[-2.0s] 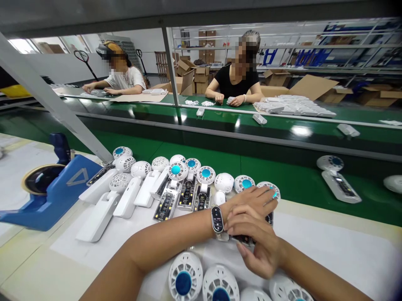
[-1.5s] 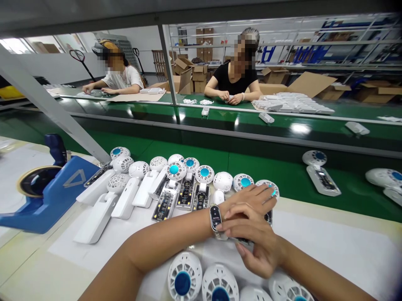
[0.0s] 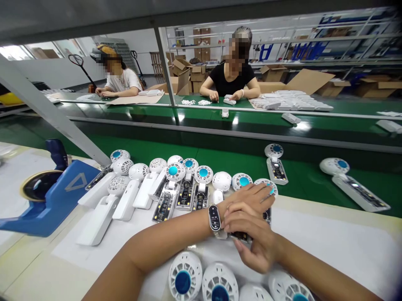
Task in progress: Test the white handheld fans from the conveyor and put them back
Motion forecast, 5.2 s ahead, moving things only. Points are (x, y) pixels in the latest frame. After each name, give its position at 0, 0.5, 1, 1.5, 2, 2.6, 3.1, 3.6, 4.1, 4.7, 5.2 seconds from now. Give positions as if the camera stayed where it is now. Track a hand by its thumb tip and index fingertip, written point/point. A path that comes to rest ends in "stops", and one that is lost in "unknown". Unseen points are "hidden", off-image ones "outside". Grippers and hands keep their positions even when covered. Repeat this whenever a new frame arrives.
white handheld fan: (276, 164) (276, 164) (276, 164) (276, 164) (276, 164) (214, 153) (206, 148) (207, 165) (209, 168) (212, 169) (213, 170)
white handheld fan: (352, 183) (352, 183) (352, 183) (352, 183) (352, 183) (339, 169) (357, 179) (317, 178) (294, 173) (301, 169) (297, 169)
right hand: (240, 242)/(225, 232) (239, 242)/(226, 236) (240, 241)/(227, 238) (231, 232)/(218, 220) (289, 159)/(292, 158) (275, 170)/(276, 169) (285, 172)/(286, 166) (286, 179)/(282, 169) stops

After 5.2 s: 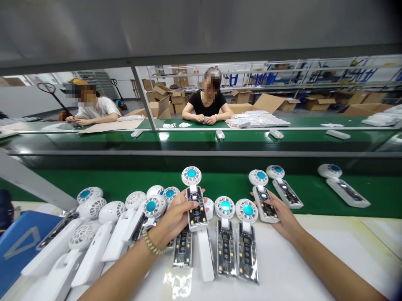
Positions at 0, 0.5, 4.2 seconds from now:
white handheld fan: (284, 186) (284, 186) (191, 182)
white handheld fan: (342, 185) (342, 185) (245, 186)
left hand: (200, 203)/(199, 189) (200, 206)/(199, 190) (196, 179)/(187, 180)
right hand: (264, 201)/(259, 188) (263, 203)/(260, 188) (229, 187)/(234, 185)

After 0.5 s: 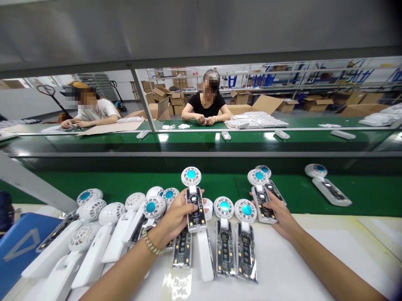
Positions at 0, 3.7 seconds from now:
white handheld fan: (272, 185) (190, 182)
white handheld fan: (327, 184) (235, 183)
left hand: (200, 206)/(198, 191) (195, 180)/(187, 181)
right hand: (262, 203)/(258, 188) (228, 188)/(234, 186)

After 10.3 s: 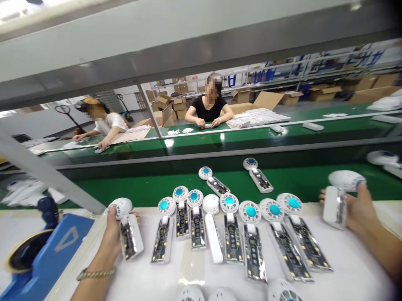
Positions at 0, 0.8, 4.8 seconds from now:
white handheld fan: (128, 228) (148, 187) hidden
white handheld fan: (214, 181) (198, 181) (146, 184)
white handheld fan: (258, 175) (238, 177) (246, 173)
left hand: (118, 206)/(134, 206) (204, 172)/(200, 171) (149, 176)/(145, 177)
right hand: (356, 184)/(322, 185) (234, 179)/(240, 176) (234, 159)/(233, 166)

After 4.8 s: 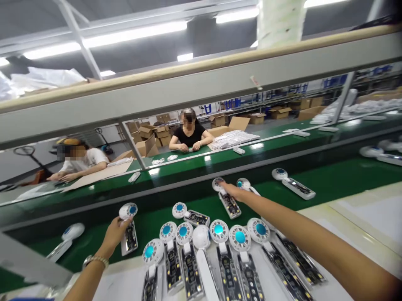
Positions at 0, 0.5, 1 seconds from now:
white handheld fan: (129, 228) (138, 222) (138, 222)
white handheld fan: (293, 184) (284, 184) (269, 187)
left hand: (133, 217)/(127, 219) (209, 196)/(207, 194) (256, 185)/(253, 187)
right hand: (219, 183)/(219, 189) (267, 177)/(272, 180) (262, 188)/(264, 191)

